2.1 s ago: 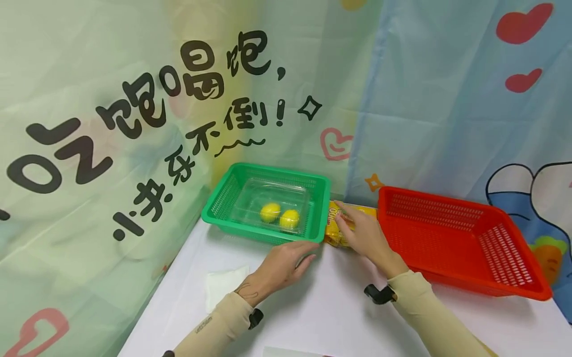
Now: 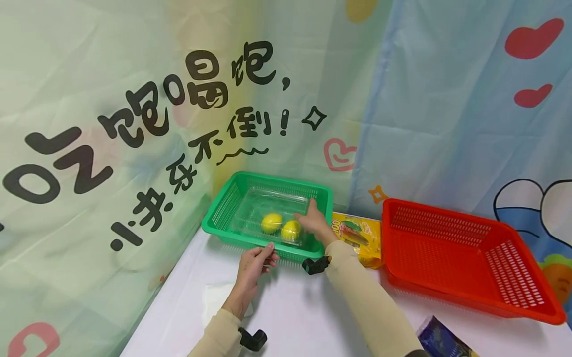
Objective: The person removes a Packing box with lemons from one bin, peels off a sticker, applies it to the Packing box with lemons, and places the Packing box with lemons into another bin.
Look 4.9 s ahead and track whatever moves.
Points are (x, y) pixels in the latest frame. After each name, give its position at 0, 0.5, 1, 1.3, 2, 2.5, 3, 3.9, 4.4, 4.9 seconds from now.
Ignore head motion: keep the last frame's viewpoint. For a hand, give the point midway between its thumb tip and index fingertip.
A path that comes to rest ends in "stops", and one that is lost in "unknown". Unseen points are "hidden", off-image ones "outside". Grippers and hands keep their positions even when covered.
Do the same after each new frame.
clear plastic box with lemons: (273, 215) (271, 215) (270, 215) (270, 217) (271, 213) (275, 211) (282, 211) (308, 227) (323, 243) (335, 265)
right hand: (311, 205) (310, 204) (307, 203) (307, 202) (310, 199) (317, 196) (325, 193) (355, 208) (371, 221) (381, 240)

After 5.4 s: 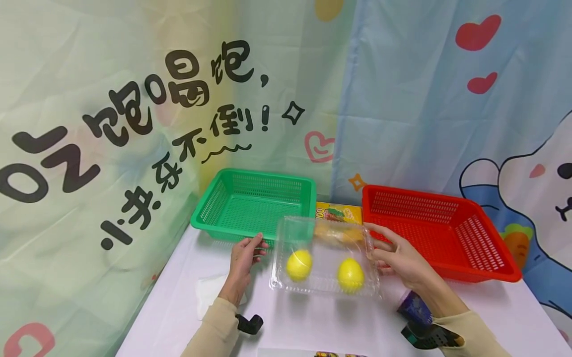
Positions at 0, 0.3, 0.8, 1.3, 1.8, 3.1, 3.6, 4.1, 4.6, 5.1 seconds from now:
clear plastic box with lemons: (324, 257) (329, 268) (331, 280) (332, 286) (332, 290) stops
white sticker sheet: (313, 353) (313, 353) (313, 353) (313, 353) (313, 353) (313, 353) (313, 353) (313, 353) (313, 353) outside
left hand: (271, 235) (271, 235) (271, 235) (271, 235) (271, 235) (275, 240) (282, 272) (283, 317) (284, 338) (286, 345)
right hand: (370, 234) (375, 244) (375, 257) (375, 264) (374, 270) (376, 273) (387, 280) (391, 303) (386, 326) (381, 335)

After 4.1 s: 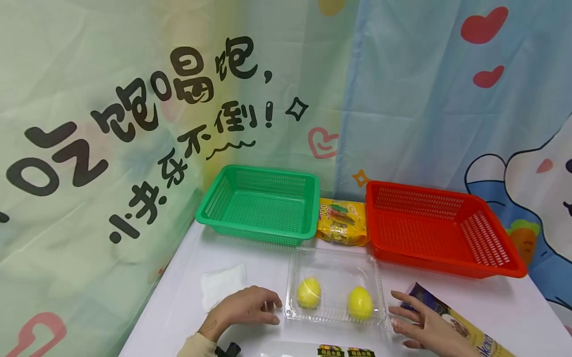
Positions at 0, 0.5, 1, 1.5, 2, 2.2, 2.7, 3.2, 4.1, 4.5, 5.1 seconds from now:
white sticker sheet: (321, 350) (321, 350) (323, 351) (326, 354) outside outside outside outside (329, 355) (329, 355) outside
round black and yellow sticker: (331, 351) (331, 351) (331, 351) (331, 351) (331, 351) (331, 351) (331, 351) (331, 351) (331, 351) (331, 351) outside
left hand: (287, 311) (287, 332) (290, 338) (292, 339) (295, 343) (298, 344) (312, 346) (322, 343) (325, 344) (324, 341) (327, 347)
right hand: (394, 299) (389, 321) (385, 330) (381, 334) (380, 335) (376, 335) (376, 337) (373, 338) (372, 334) (390, 340) (342, 356)

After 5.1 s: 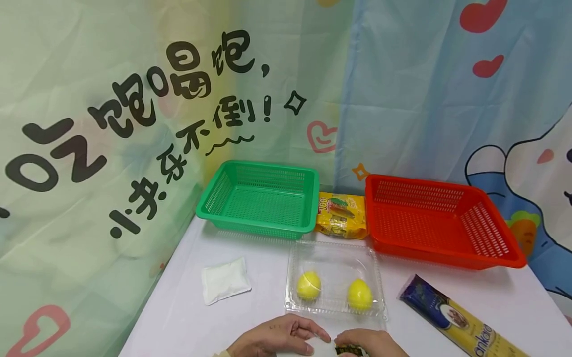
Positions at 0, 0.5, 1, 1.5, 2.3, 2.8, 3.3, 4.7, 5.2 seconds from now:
round black and yellow sticker: (347, 350) (341, 350) (340, 350) (340, 350) (340, 349) hidden hidden hidden (349, 336)
left hand: (326, 338) (325, 333) (325, 329) (325, 328) (324, 328) (323, 327) (325, 330) (323, 333) (314, 330)

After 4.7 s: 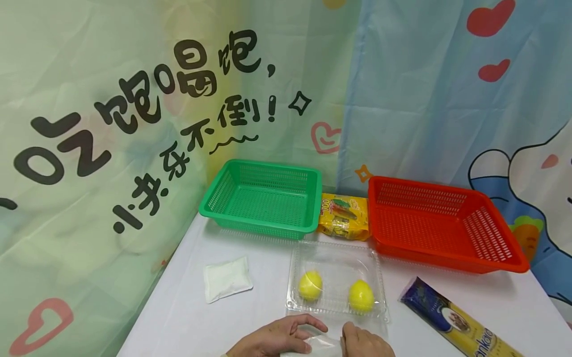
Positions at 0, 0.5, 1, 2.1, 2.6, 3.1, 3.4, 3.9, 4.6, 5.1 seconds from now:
round black and yellow sticker: hidden (351, 336) (370, 312) (343, 283) (337, 272) (336, 263) (334, 264) (336, 263) (333, 266) (335, 269)
left hand: (324, 333) (315, 330) (297, 312) (342, 281) (341, 274) (338, 269) (334, 267) stops

